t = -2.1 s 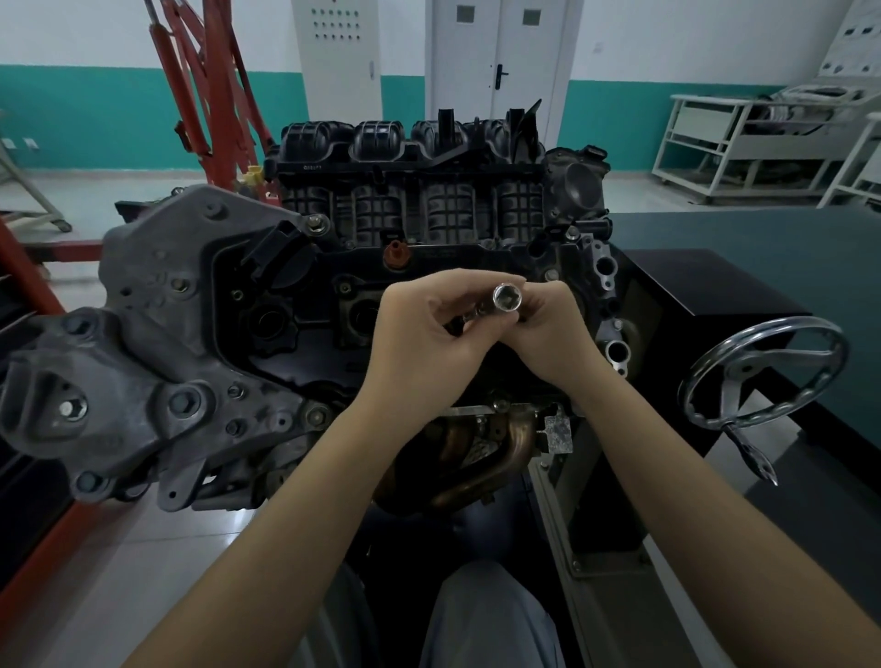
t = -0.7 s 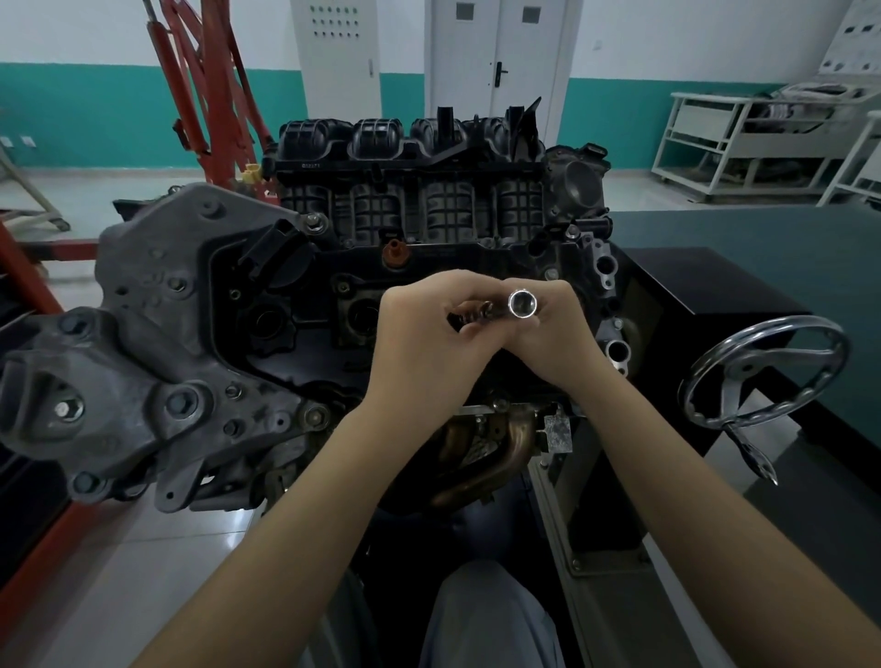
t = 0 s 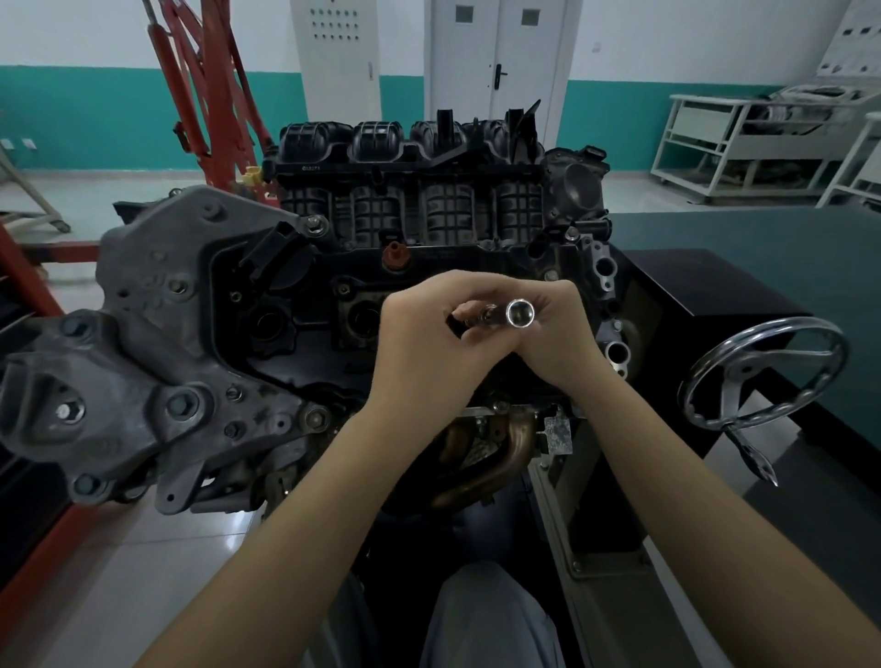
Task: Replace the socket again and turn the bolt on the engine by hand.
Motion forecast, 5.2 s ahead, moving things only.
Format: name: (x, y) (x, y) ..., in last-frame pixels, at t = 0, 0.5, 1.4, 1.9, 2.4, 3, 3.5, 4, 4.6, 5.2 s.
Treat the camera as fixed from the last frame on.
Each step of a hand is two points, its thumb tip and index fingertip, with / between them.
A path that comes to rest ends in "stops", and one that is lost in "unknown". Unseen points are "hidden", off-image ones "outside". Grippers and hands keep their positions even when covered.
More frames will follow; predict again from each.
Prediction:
chrome socket with extension bar: (507, 314) (497, 305) (502, 306) (500, 308) (499, 312) (496, 305) (496, 303) (493, 312) (492, 303) (496, 317)
left hand: (525, 320)/(524, 284) (523, 316)/(521, 283) (518, 318)/(525, 283) (514, 322)/(526, 285) (519, 328)/(519, 292) (508, 318)/(518, 276) (505, 319)/(513, 282) (514, 329)/(513, 292) (506, 318)/(519, 281) (518, 329)/(516, 299)

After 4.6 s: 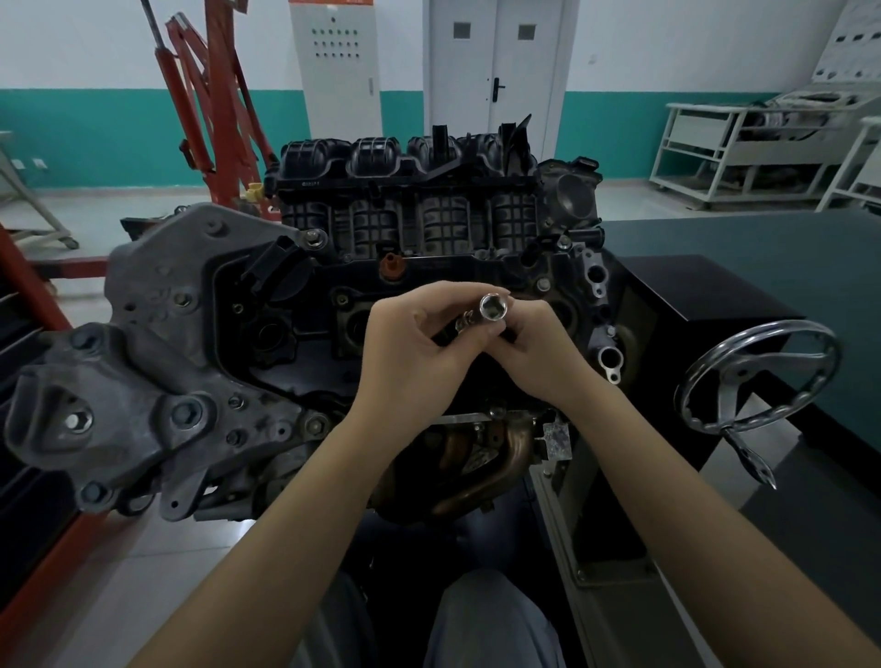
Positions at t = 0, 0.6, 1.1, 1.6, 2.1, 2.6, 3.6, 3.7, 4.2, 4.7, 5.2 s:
chrome socket with extension bar: (483, 311) (488, 324) (480, 310) (486, 317) (487, 322) (492, 327) (492, 315) (493, 314) (489, 318) stops
left hand: (497, 325)/(507, 290) (508, 336)/(505, 307) (493, 320)/(500, 286) (492, 330)/(501, 297) (505, 338)/(505, 300) (505, 335)/(499, 308) (504, 334)/(508, 297) (509, 327)/(506, 297) (505, 327)/(508, 298) stops
right hand: (461, 325)/(445, 311) (461, 331)/(450, 315) (458, 329)/(442, 298) (458, 331)/(444, 312) (461, 339)/(451, 314) (457, 343)/(452, 310) (460, 329)/(448, 318) stops

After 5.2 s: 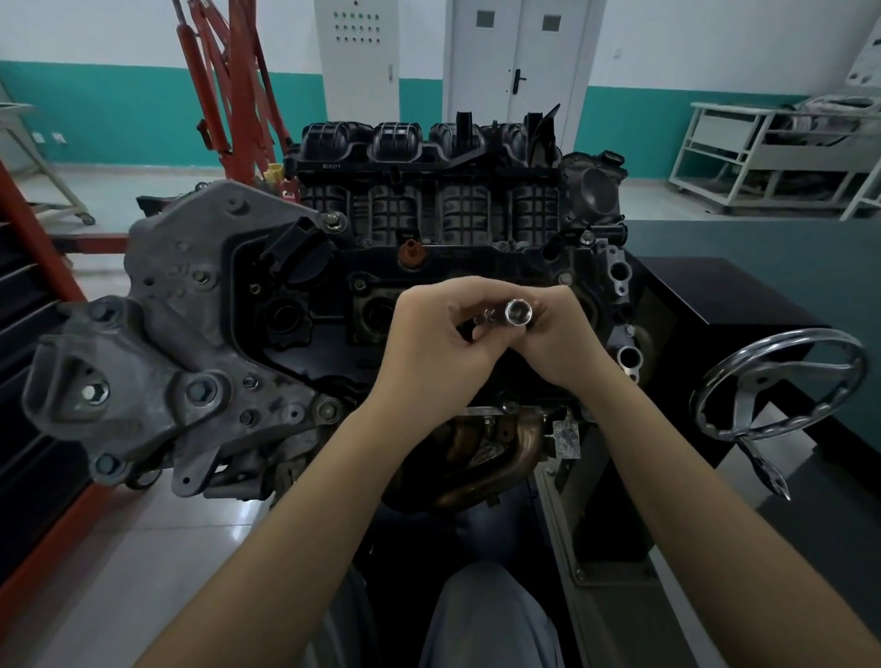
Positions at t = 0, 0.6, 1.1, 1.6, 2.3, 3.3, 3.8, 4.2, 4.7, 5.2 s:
left hand: (514, 325)/(527, 295) (529, 324)/(530, 290) (518, 314)/(527, 291) (518, 320)/(531, 291) (521, 314)/(529, 284) (527, 323)/(535, 288) (529, 320)/(527, 285) (539, 324)/(531, 287) (536, 313)/(532, 273) (534, 317)/(539, 275)

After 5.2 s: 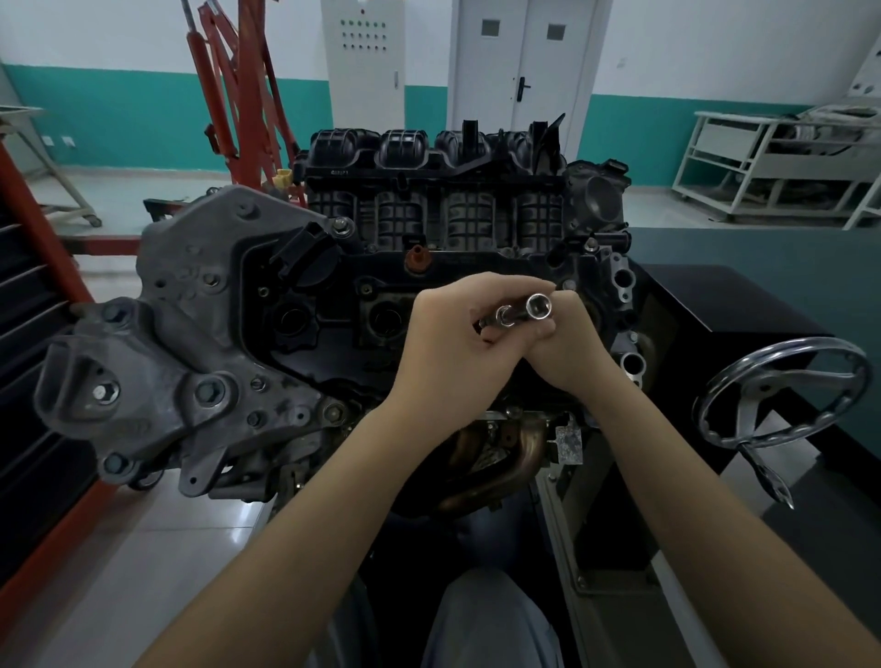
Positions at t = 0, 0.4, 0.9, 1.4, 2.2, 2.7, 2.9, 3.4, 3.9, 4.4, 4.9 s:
left hand: (539, 322)/(544, 282) (548, 319)/(550, 280) (545, 322)/(550, 280) (556, 326)/(545, 283) (558, 328)/(544, 284) (543, 313)/(539, 271) (549, 329)/(546, 275) (545, 322)/(535, 286) (538, 322)/(540, 270) (542, 335)/(540, 284) (541, 326)/(532, 289)

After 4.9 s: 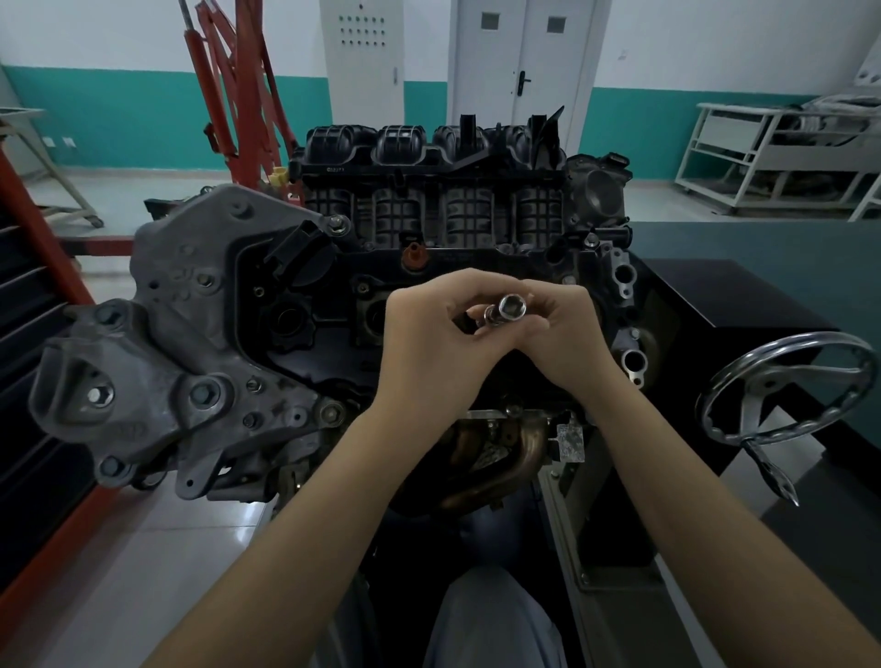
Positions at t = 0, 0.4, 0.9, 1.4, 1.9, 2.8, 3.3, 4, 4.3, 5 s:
left hand: (540, 324)/(529, 286) (532, 318)/(529, 278) (528, 319)/(530, 264) (535, 328)/(538, 277) (545, 318)/(534, 275) (543, 317)/(543, 269) (539, 326)/(548, 264) (541, 322)/(544, 276) (551, 325)/(540, 279) (536, 325)/(542, 266)

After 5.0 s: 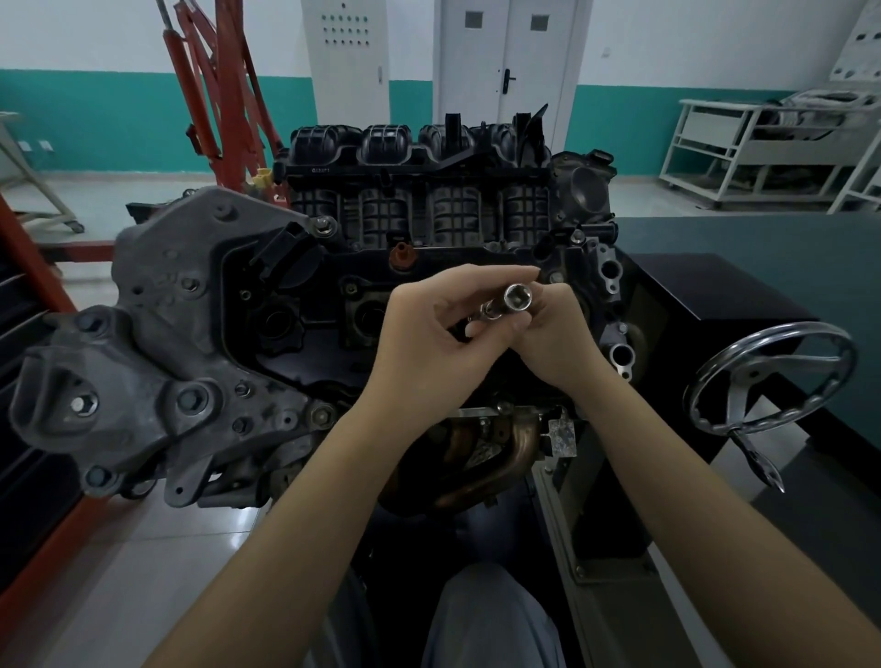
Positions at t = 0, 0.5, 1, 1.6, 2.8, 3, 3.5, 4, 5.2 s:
left hand: (524, 322)/(528, 263) (529, 313)/(521, 272) (523, 310)/(524, 257) (536, 322)/(529, 274) (534, 323)/(526, 279) (519, 324)/(530, 267) (524, 334)/(529, 279) (528, 332)/(524, 285) (533, 314)/(526, 272)
right hand: (469, 321)/(470, 313) (468, 320)/(463, 297) (469, 315)/(463, 292) (470, 325)/(469, 309) (471, 326)/(466, 308) (466, 319)/(464, 309) (468, 327)/(466, 315) (471, 326)/(466, 304) (467, 316)/(461, 299)

